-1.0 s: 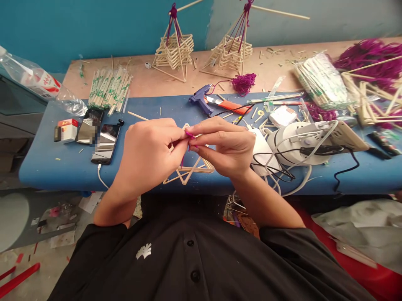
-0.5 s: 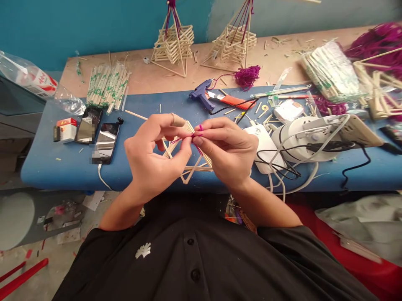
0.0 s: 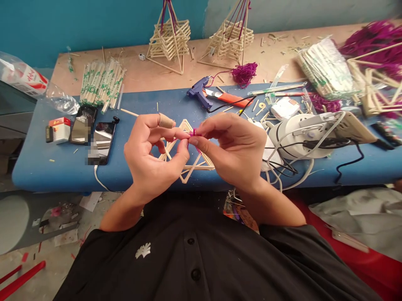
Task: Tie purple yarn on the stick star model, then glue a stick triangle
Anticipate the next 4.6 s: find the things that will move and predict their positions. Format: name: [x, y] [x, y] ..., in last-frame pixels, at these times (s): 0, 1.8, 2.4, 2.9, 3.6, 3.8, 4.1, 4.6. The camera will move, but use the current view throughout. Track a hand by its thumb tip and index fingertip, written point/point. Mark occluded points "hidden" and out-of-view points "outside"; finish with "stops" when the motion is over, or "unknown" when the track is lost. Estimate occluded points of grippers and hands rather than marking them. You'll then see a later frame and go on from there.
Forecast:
stick star model with purple yarn: [187, 154] [184, 151] [179, 154] [181, 160] [182, 158] [182, 158] [181, 158] [185, 153]
orange utility knife: [230, 99] [230, 99] [217, 92] [219, 106] [225, 146] [221, 140] [221, 139] [223, 144]
left hand: [189, 138]/[173, 130] [175, 149]/[157, 156] [167, 161]/[147, 145] [193, 130]/[193, 105] [198, 130]/[197, 98] [199, 129]/[196, 99] [196, 133]/[199, 95] [189, 144]/[182, 115]
right hand: [188, 139]/[195, 138] [194, 128]/[200, 138] [222, 97]/[222, 101] unknown

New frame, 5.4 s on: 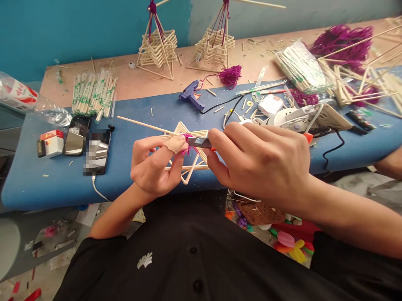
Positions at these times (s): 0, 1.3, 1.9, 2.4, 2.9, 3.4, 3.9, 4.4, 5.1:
stick star model with purple yarn: [187, 152] [188, 149] [188, 148] [191, 146] [191, 147] [186, 150] [186, 153] [198, 153] [190, 150]
orange utility knife: [217, 144] [216, 144] [215, 142] [220, 141] [237, 139] [255, 140] [234, 160] [235, 154] [221, 147]
small purple yarn scrap: hidden hidden hidden hidden hidden [158, 152] [149, 177] hidden hidden
left hand: [183, 148]/[191, 141] [186, 147]/[189, 148] [187, 145]/[190, 148] [187, 142]/[191, 147] [185, 142]/[190, 146] [153, 160]/[151, 160] [165, 163]/[160, 162] [194, 145]/[186, 149] [185, 152]/[183, 151]
right hand: [212, 145]/[221, 149] [209, 146]/[221, 148] [207, 144]/[221, 146] [207, 144]/[224, 145] [221, 141]/[239, 138] [230, 143]/[240, 141] [230, 160]/[237, 159] [237, 154]/[240, 154] [224, 147]/[228, 150]

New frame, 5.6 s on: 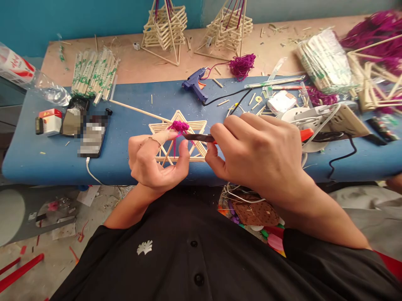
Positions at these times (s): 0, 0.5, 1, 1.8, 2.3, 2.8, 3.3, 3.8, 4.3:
stick star model with purple yarn: [178, 140] [177, 139] [176, 139] [176, 139] [177, 134] [177, 133] [177, 135] [179, 139] [171, 152]
orange utility knife: [212, 140] [212, 140] [210, 138] [210, 139] [212, 139] [214, 142] [246, 133] [210, 155] [230, 140]
left hand: [182, 140]/[171, 136] [181, 140]/[178, 135] [185, 141]/[171, 132] [176, 137]/[167, 138] [181, 135]/[171, 129] [178, 131]/[177, 122] [177, 139]/[176, 126] [171, 147]/[172, 146] [142, 135]/[140, 130]
right hand: [215, 137]/[220, 143] [212, 137]/[220, 144] [210, 136]/[218, 143] [207, 137]/[215, 144] [209, 137]/[213, 141] [210, 139]/[216, 143] [229, 132]/[231, 129] [201, 154]/[202, 151] [227, 145]/[219, 133]

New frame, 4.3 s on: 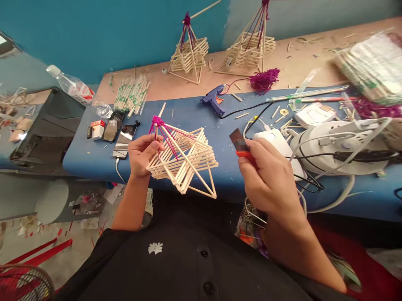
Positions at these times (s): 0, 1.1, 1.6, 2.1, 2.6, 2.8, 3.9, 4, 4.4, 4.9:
stick star model with purple yarn: [182, 157] [168, 121] [144, 109] [151, 116] [154, 137] [154, 149] [145, 119] [144, 119] [178, 132] [178, 132]
orange utility knife: [244, 151] [221, 153] [224, 156] stops
left hand: [160, 142]/[159, 138] [133, 105]/[137, 111] [109, 94]/[117, 103] [105, 88]/[106, 89] [119, 103]/[113, 103] [108, 119]/[107, 104] [121, 110]/[122, 105] [120, 109]/[122, 105] [121, 87]/[134, 93] [150, 71]/[148, 72]
right hand: [238, 156]/[231, 144] [209, 153]/[210, 153] [157, 164]/[155, 168] [136, 227]/[130, 231] [175, 175]/[172, 172] [167, 182]/[166, 180] [153, 205]/[151, 201] [152, 199]/[150, 195] [169, 169]/[170, 158] [171, 167]/[172, 164]

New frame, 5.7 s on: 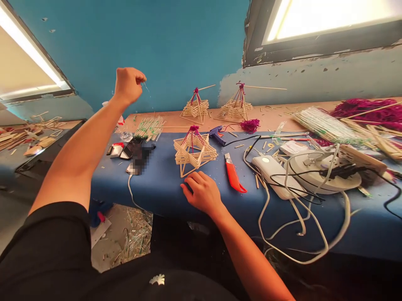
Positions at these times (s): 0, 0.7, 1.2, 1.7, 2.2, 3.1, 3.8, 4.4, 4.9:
thin wire string light with white battery box: [146, 90] [135, 167] [180, 202] [181, 198] [183, 207] [186, 215] [177, 232] [177, 229] [229, 224]
left hand: [143, 87]/[146, 81] [119, 137]/[130, 136] [172, 177]/[167, 169] [174, 182]/[165, 179] [181, 191]/[169, 188] [191, 202]/[180, 213] [182, 202]/[175, 213] [198, 224]/[177, 209] [236, 251]/[215, 218]
right hand: [183, 183]/[186, 185] [147, 193]/[169, 158] [183, 211]/[175, 212] [174, 214]/[176, 201] [173, 221]/[176, 221] [187, 212]/[189, 217] [195, 225]/[190, 233] [276, 259]/[270, 255] [232, 188]/[216, 179]

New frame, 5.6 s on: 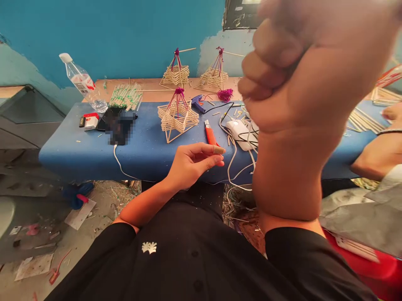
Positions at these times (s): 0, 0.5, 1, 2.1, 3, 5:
left hand: [231, 160]/[224, 155] [175, 136]/[175, 138] [130, 127]/[118, 122] [130, 134]/[116, 121] [113, 123]/[113, 128] [114, 120]/[110, 106]

